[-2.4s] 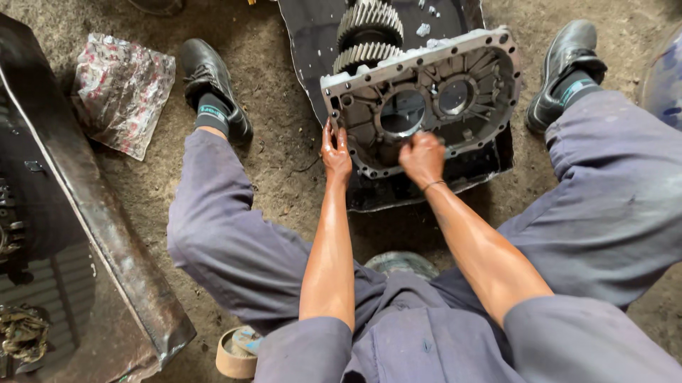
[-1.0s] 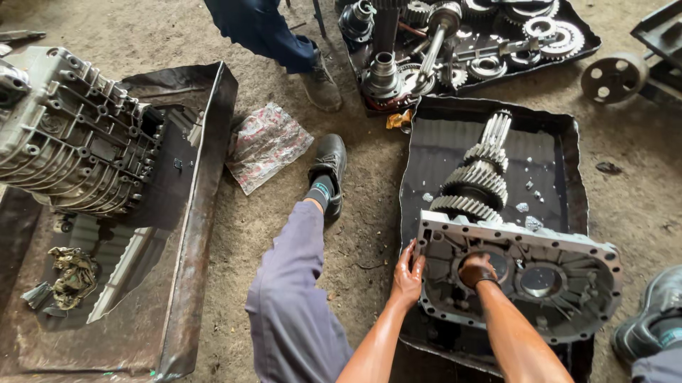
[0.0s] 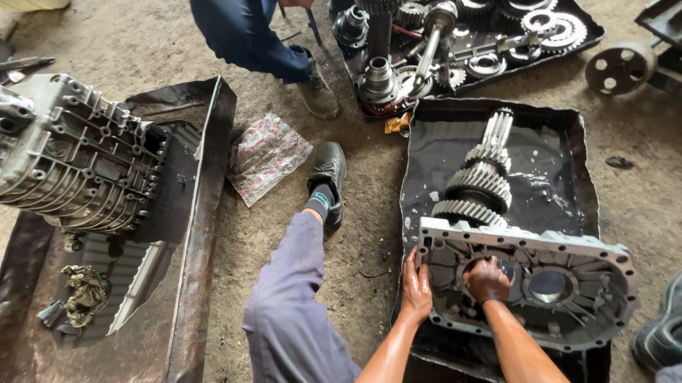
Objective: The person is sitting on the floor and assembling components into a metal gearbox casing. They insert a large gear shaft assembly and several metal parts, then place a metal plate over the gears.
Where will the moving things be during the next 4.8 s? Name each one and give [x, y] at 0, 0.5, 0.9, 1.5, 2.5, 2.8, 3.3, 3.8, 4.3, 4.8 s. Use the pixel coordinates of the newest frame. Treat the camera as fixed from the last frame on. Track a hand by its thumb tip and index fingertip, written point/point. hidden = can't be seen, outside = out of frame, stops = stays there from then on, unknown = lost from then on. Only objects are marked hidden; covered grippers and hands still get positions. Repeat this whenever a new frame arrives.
small dark oily rag: [493, 265] [488, 266] [489, 267] [496, 271] [496, 270] [499, 268] [492, 269] [497, 269] [503, 273] [508, 300]
left hand: [423, 266]/[416, 248] [422, 267]/[415, 251] [421, 268]/[415, 252] [420, 269]/[414, 252] [421, 271]/[415, 253] [423, 269]/[417, 251] [423, 269]/[416, 251] [422, 269]/[416, 252] [431, 265]/[424, 248] [487, 292]/[500, 279]
right hand: [467, 271]/[478, 267] [467, 270]/[477, 270] [466, 270]/[477, 272] [466, 272]/[475, 273] [462, 281]/[476, 270] [469, 277]/[482, 269] [465, 276]/[477, 267] [465, 277]/[476, 268] [492, 272]/[495, 264] [520, 288]/[517, 285]

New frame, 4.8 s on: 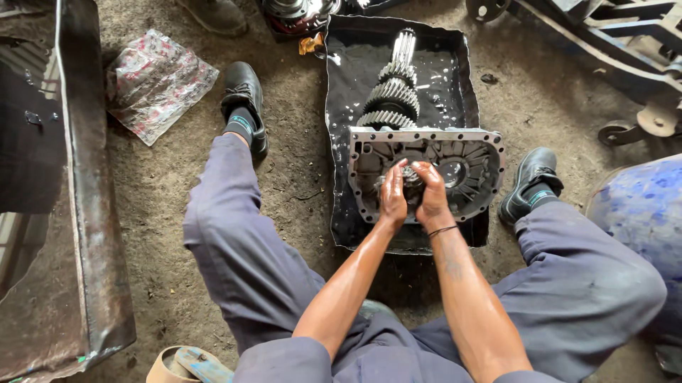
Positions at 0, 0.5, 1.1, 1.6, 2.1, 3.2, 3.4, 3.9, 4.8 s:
small dark oily rag: [410, 176] [409, 170] [360, 131] [361, 128] [397, 194] [393, 203] stops
left hand: [396, 171]/[403, 162] [378, 176]/[383, 179] [361, 173]/[371, 174] [366, 173]/[374, 174] [385, 174]/[383, 175] [385, 155]/[378, 158] [379, 164]/[373, 165] [372, 166]/[362, 165] [370, 167]/[363, 159]
right hand: [419, 165]/[416, 164] [400, 163]/[397, 156] [352, 121]/[350, 123] [353, 119]/[350, 117] [384, 206]/[387, 195] [380, 214]/[383, 203] stops

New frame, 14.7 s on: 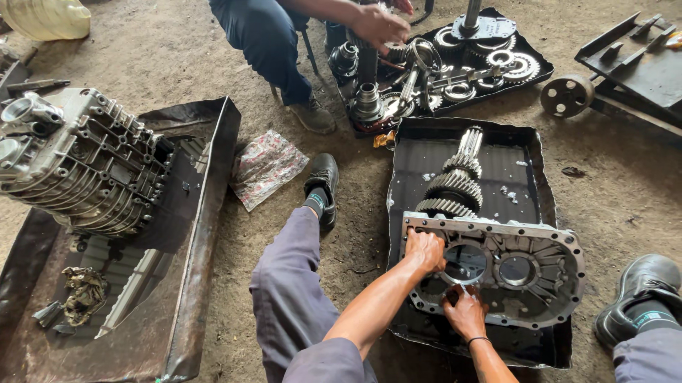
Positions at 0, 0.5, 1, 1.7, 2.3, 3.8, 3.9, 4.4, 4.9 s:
small dark oily rag: [459, 293] [460, 294] [460, 294] [461, 296] [456, 295] [455, 296] [456, 296] [467, 266] [458, 253]
left hand: [441, 263]/[433, 256] [447, 254]/[432, 250] [442, 254]/[429, 249] [440, 263]/[427, 254] [437, 262]/[427, 253] [448, 248]/[432, 246] [447, 245]/[432, 246] [414, 222]/[433, 241] [434, 255]/[439, 265]
right hand: [444, 298]/[451, 290] [445, 299]/[452, 290] [444, 300]/[451, 292] [445, 301]/[451, 293] [439, 302]/[446, 295] [439, 302]/[447, 295] [439, 302]/[447, 295] [460, 269]/[462, 263] [443, 256]/[452, 249]

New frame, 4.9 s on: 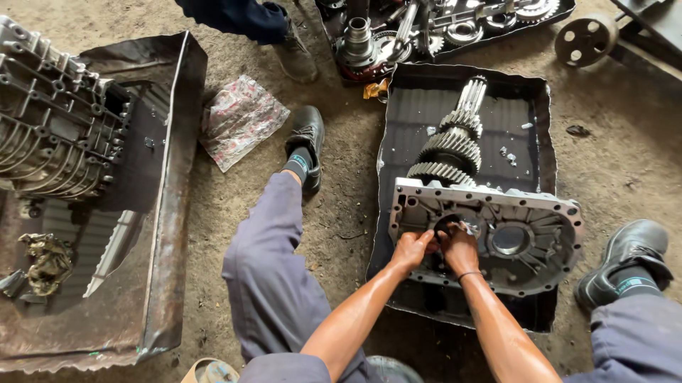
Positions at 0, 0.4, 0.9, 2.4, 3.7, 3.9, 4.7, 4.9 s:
small dark oily rag: [456, 229] [450, 232] [459, 239] [472, 239] [469, 245] [476, 262] [490, 262] [494, 262]
left hand: [430, 232]/[435, 241] [431, 238]/[435, 245] [442, 227]/[444, 232] [450, 238]/[452, 252] [455, 246]/[452, 252] [462, 259]/[456, 257] [470, 264]/[489, 263] [478, 265]/[497, 270]
right hand: [440, 231]/[450, 223] [439, 238]/[448, 233] [459, 238]/[459, 234] [474, 237]/[468, 229] [466, 249]/[475, 245] [470, 270]/[482, 261] [478, 253]/[469, 266] [487, 250]/[478, 263]

